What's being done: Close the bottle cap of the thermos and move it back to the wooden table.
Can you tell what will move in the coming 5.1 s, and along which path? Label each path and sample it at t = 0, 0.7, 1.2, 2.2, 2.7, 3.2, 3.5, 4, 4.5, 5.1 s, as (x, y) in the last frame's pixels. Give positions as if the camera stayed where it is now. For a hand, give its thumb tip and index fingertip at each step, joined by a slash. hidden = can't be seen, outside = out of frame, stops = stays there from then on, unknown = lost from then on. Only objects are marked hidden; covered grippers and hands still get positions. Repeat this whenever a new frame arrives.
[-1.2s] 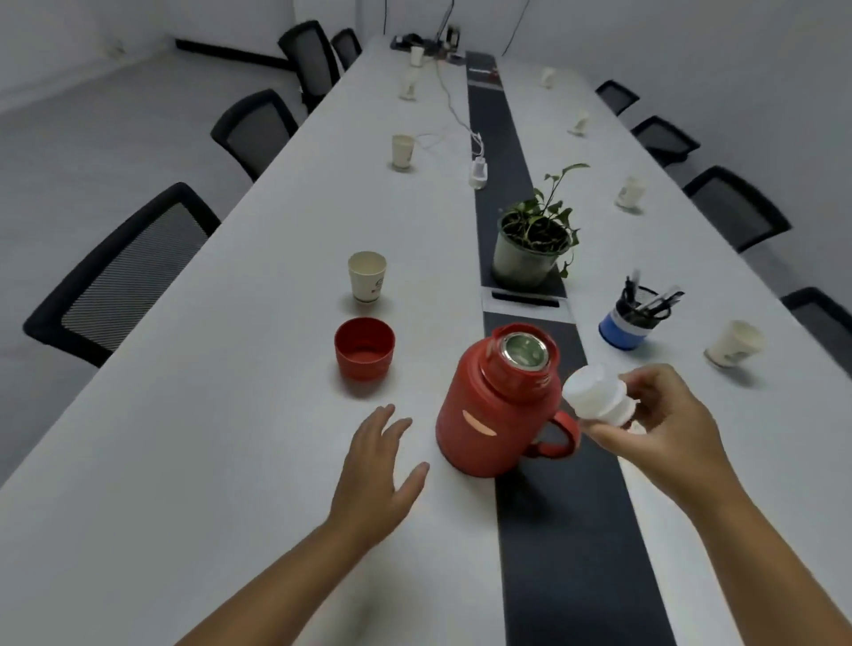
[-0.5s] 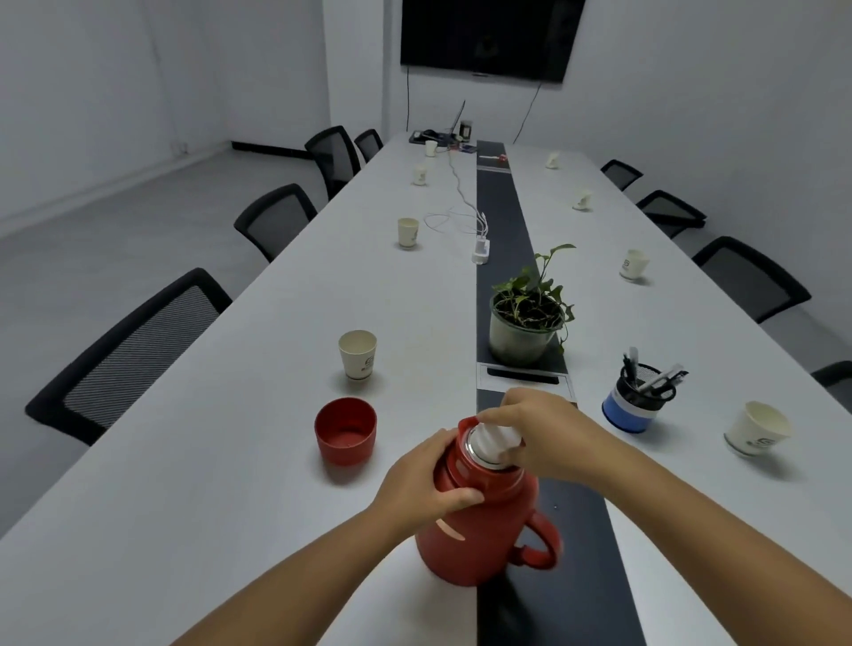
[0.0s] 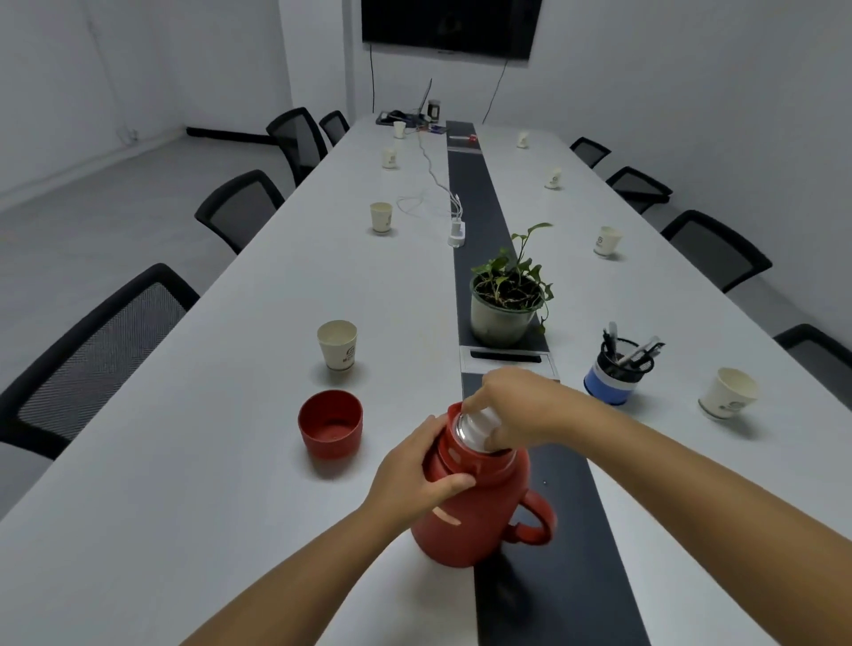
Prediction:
red cup-shaped thermos cap: (330, 424) (332, 425) (382, 382) (580, 425) (469, 431) (473, 442) (472, 443) (487, 441) stops
left hand: (480, 481)/(467, 420) (314, 439)/(302, 436) (345, 393)/(351, 371) (443, 488)/(414, 429) (451, 485)/(444, 426) (445, 488)/(437, 423) (451, 492)/(442, 426) (461, 494)/(443, 427) (461, 515)/(447, 430) (465, 526)/(448, 425)
right hand: (475, 431)/(455, 407) (476, 435)/(469, 398) (470, 432)/(470, 405) (574, 466)/(592, 360) (477, 479)/(431, 389) (483, 487)/(428, 397) (482, 486)/(437, 404) (442, 438)/(480, 399) (504, 491)/(437, 405) (501, 488)/(454, 400)

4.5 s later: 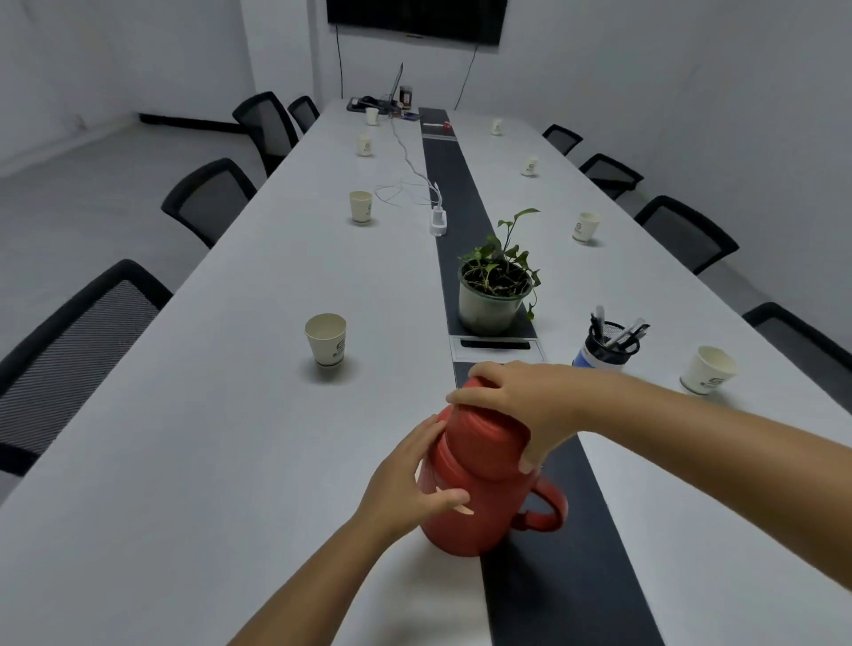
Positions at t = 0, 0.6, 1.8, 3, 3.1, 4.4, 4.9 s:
red thermos flask with handle: (475, 489) (475, 489) (475, 489) (503, 497) (507, 496) hidden hidden
red cup-shaped thermos cap: (487, 428) (493, 429) (487, 424) (501, 441) (505, 435) hidden hidden
left hand: (475, 500)/(455, 416) (479, 511)/(453, 412) (481, 512)/(458, 410) (508, 544)/(475, 430) (515, 552)/(477, 432) unknown
right hand: (517, 474)/(443, 392) (514, 471)/(461, 386) (472, 456)/(462, 368) (553, 511)/(560, 518) (563, 508)/(587, 519) unknown

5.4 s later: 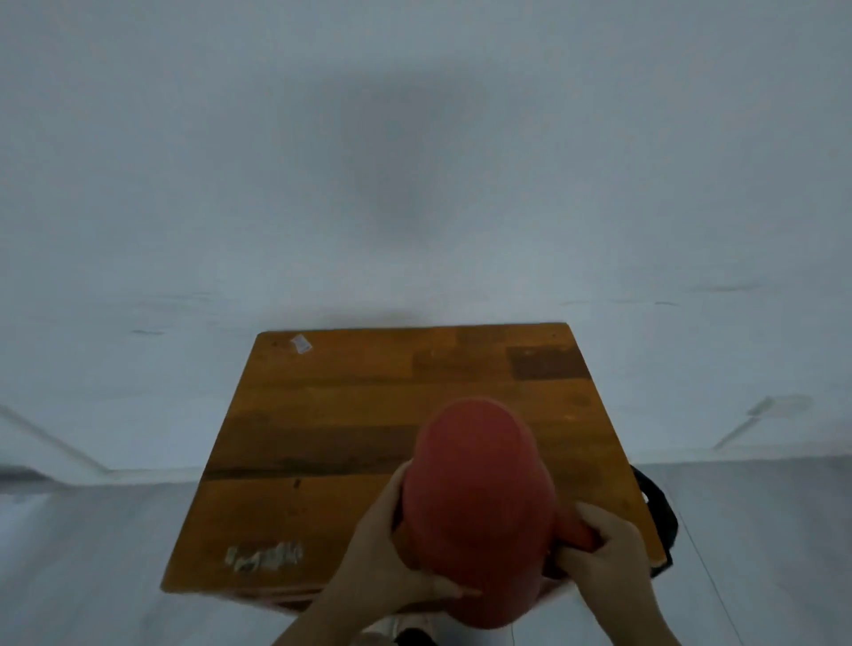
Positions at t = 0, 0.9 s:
red thermos flask with handle: (482, 535) (424, 301)
red cup-shaped thermos cap: (475, 466) (420, 268)
left hand: (468, 602)/(433, 465) (428, 317)/(393, 274)
right hand: (546, 552)/(553, 561) (464, 309)/(475, 301)

